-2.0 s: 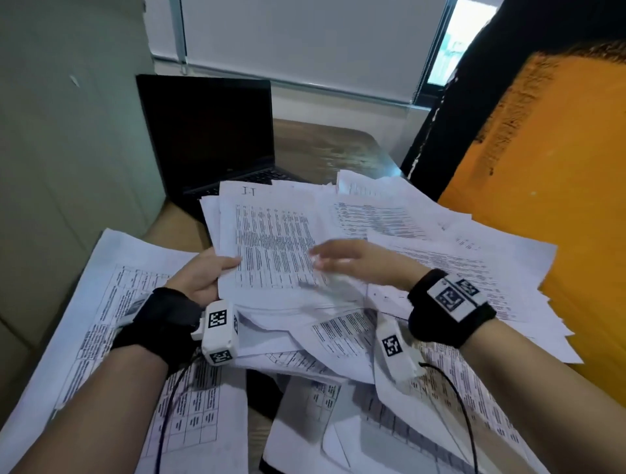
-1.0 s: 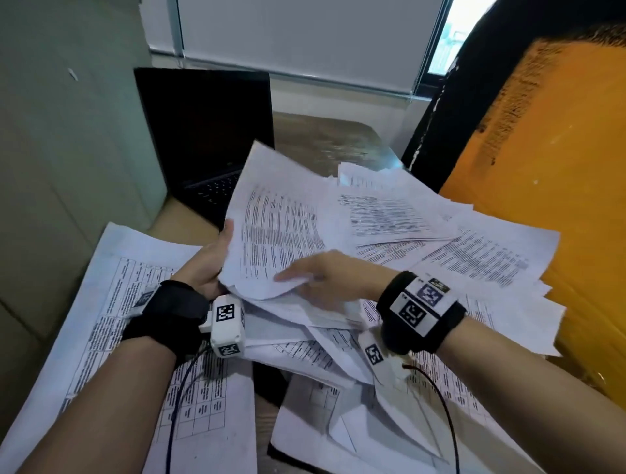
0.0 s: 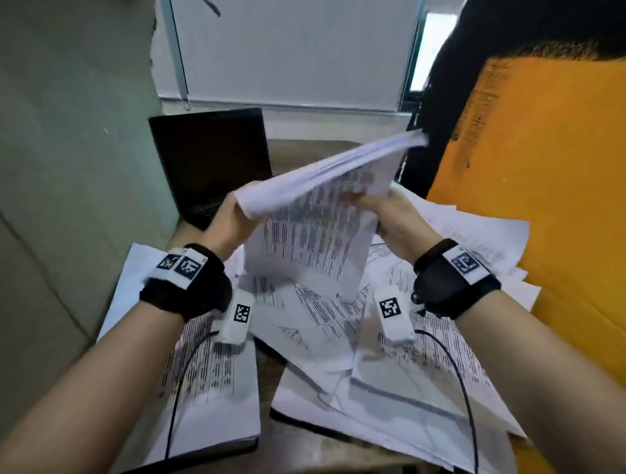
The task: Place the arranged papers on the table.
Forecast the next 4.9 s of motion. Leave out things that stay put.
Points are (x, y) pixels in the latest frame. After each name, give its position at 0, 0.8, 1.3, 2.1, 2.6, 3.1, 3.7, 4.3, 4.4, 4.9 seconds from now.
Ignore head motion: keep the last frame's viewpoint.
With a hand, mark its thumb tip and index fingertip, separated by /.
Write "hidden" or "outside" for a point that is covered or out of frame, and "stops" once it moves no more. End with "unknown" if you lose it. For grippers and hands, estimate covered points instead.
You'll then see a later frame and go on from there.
stack of printed papers: (318, 215) (263, 191) (289, 239) (296, 257) (298, 253) (297, 231) (306, 231) (307, 248) (314, 247) (365, 180)
printed paper sheet: (354, 214) (354, 214) (368, 214) (382, 198) (306, 236) hidden hidden hidden hidden hidden
printed paper sheet: hidden hidden hidden (355, 216) (355, 216) (375, 228) (366, 208) hidden hidden hidden
left hand: (279, 198)/(282, 179) (263, 219)/(274, 219) (268, 255)/(274, 253) (275, 264)/(269, 260) (256, 240)/(261, 244) (272, 227)/(255, 227) (268, 234)/(269, 230) (267, 241)/(258, 245) (272, 241)/(262, 246) (288, 163)/(283, 160)
right hand: (340, 198)/(338, 186) (376, 220)/(378, 228) (364, 236)/(361, 237) (387, 235)/(385, 235) (354, 258)/(349, 254) (411, 236)/(443, 240) (374, 240)/(371, 242) (345, 270)/(345, 271) (353, 264)/(347, 258) (386, 208)/(394, 184)

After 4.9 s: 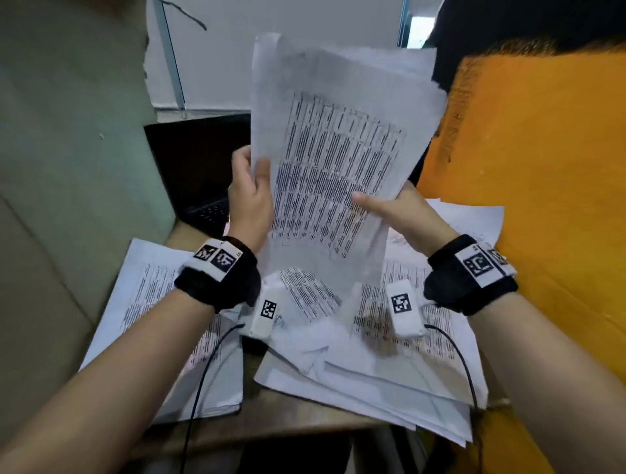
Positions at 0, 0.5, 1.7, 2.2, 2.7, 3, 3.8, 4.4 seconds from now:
stack of printed papers: (331, 171) (316, 166) (321, 205) (329, 159) (315, 199) (317, 201) (249, 239) (199, 339)
left hand: (261, 158)/(259, 157) (251, 144)/(255, 148) (255, 194)/(259, 199) (258, 181)/(271, 171) (280, 177)/(272, 173) (291, 192)/(291, 191) (177, 130)/(170, 116) (236, 199)/(243, 193)
right hand: (350, 196)/(357, 174) (354, 165)/(357, 154) (340, 222)/(344, 219) (340, 199)/(338, 199) (358, 159)/(406, 108) (348, 140)/(332, 95) (280, 258)/(284, 268) (208, 331)/(214, 332)

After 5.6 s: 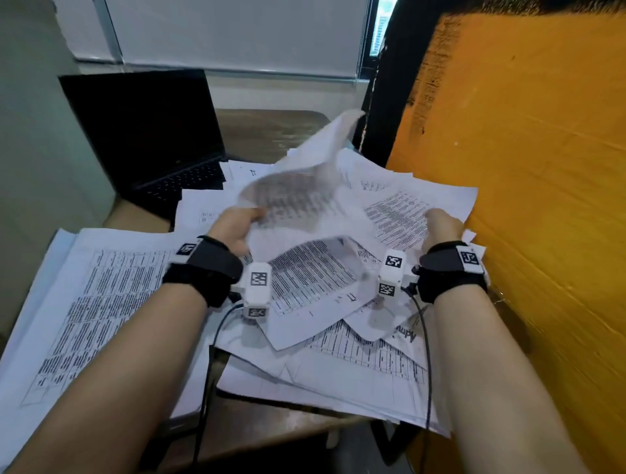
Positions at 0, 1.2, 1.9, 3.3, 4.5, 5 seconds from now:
stack of printed papers: (298, 200) (290, 230) (295, 228) (290, 219) (261, 182) (267, 184)
printed paper sheet: (411, 213) (381, 153) hidden hidden hidden hidden
printed paper sheet: hidden (366, 209) (366, 209) (366, 209) (358, 232) (342, 185)
left hand: (271, 213)/(277, 210) (250, 254)/(256, 244) (265, 245)/(267, 239) (256, 235)/(248, 219) (240, 212)/(251, 211) (252, 214)/(254, 212)
right hand: (422, 214)/(436, 222) (405, 196)/(406, 199) (332, 232)/(324, 207) (346, 201)/(335, 213) (395, 245)/(400, 243) (373, 203)/(365, 208)

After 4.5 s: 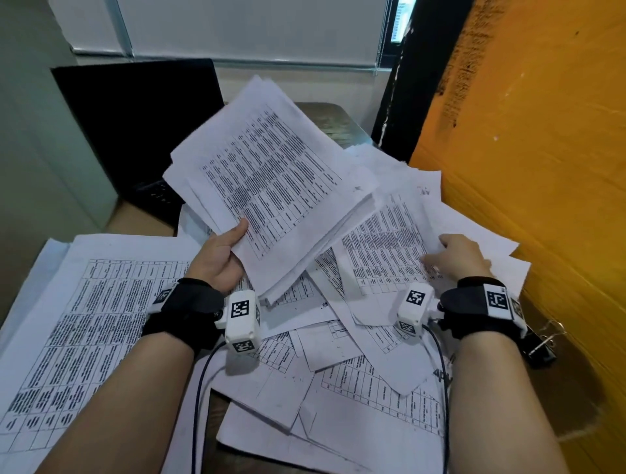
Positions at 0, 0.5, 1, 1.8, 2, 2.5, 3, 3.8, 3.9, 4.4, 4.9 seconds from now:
stack of printed papers: (272, 186) (279, 189) (280, 199) (313, 227) (316, 241) (312, 207) (330, 180) (308, 183) (305, 189) (160, 337) (90, 336)
printed paper sheet: (386, 249) (372, 198) hidden hidden hidden hidden hidden hidden hidden hidden hidden
left hand: (248, 220)/(260, 218) (260, 223)/(264, 218) (258, 228)/(261, 219) (269, 239)/(270, 233) (253, 244)/(258, 238) (250, 223)/(258, 204) (241, 124)/(244, 124) (235, 200)/(246, 208) (213, 197)/(214, 188) (143, 118)/(149, 96) (238, 222)/(243, 215)
right hand: (424, 258)/(430, 255) (401, 210)/(391, 216) (401, 214)/(399, 223) (374, 224)/(369, 235) (381, 217)/(367, 229) (354, 225)/(355, 192) (376, 174)/(398, 133) (342, 232)/(351, 214) (349, 205)/(359, 191) (185, 327)/(180, 336) (296, 266)/(315, 269)

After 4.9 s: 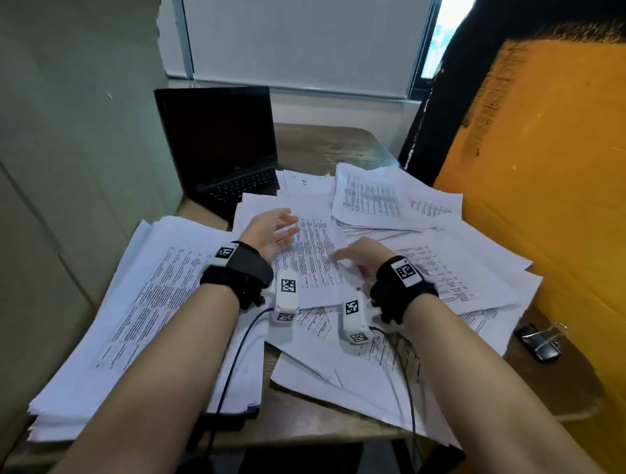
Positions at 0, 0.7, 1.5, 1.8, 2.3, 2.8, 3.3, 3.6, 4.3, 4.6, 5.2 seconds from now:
stack of printed papers: (311, 249) (301, 201) (287, 190) (311, 204) (317, 247) (339, 255) (344, 256) (329, 227) (308, 217) (302, 233) (313, 235)
printed paper sheet: (435, 269) (383, 254) (380, 246) (456, 210) (389, 214) (348, 240) hidden hidden hidden hidden hidden
printed paper sheet: hidden hidden hidden hidden hidden hidden (414, 264) (414, 253) (419, 172) (361, 223) (321, 231)
left hand: (291, 217)/(294, 212) (271, 228)/(274, 218) (272, 222)/(273, 223) (278, 223)/(274, 222) (283, 241)/(280, 241) (285, 242)/(291, 246) (303, 255)/(308, 240) (298, 237)/(297, 223) (286, 241)/(292, 240) (281, 240)/(285, 232) (276, 226)/(284, 228)
right hand: (332, 260)/(349, 263) (407, 226)/(406, 227) (410, 233)/(439, 241) (477, 215)/(499, 209) (420, 219)/(419, 214) (370, 238)/(368, 232) (432, 252)/(462, 246) (429, 243)/(430, 246) (471, 234)/(475, 223) (399, 235)/(396, 228) (380, 254)/(375, 251)

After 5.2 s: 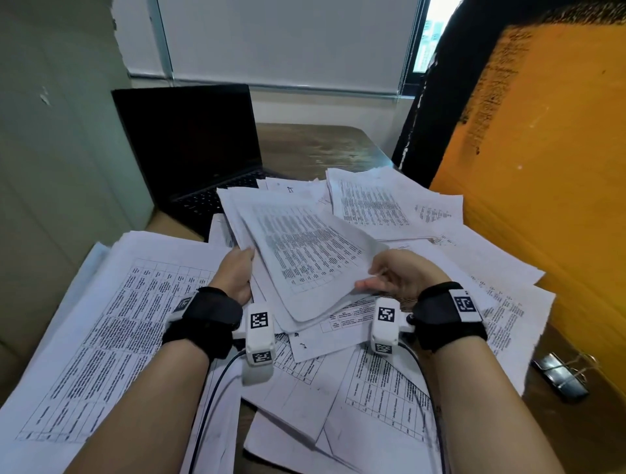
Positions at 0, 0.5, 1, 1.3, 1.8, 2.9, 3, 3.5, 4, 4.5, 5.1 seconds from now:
stack of printed papers: (298, 252) (292, 225) (276, 210) (293, 246) (294, 248) (294, 254) (290, 247) (320, 190) (354, 208) (358, 195) (359, 206)
printed paper sheet: (337, 323) (367, 293) (430, 189) (397, 191) (298, 243) hidden hidden hidden hidden hidden hidden
left hand: (256, 244)/(266, 245) (262, 250)/(259, 238) (267, 247)/(271, 244) (265, 260)/(272, 255) (266, 260)/(269, 251) (261, 250)/(272, 252) (249, 234)/(262, 241) (277, 210)/(272, 196) (265, 138)/(260, 149) (270, 136)/(274, 116) (287, 155)/(298, 175)
right hand: (376, 273)/(369, 269) (423, 268)/(451, 264) (465, 234)/(467, 233) (397, 240)/(398, 240) (356, 222)/(353, 241) (359, 255)/(337, 261) (357, 261)/(338, 273) (388, 197)/(391, 197) (419, 156)/(419, 138) (394, 160)/(391, 145) (385, 216)/(388, 185)

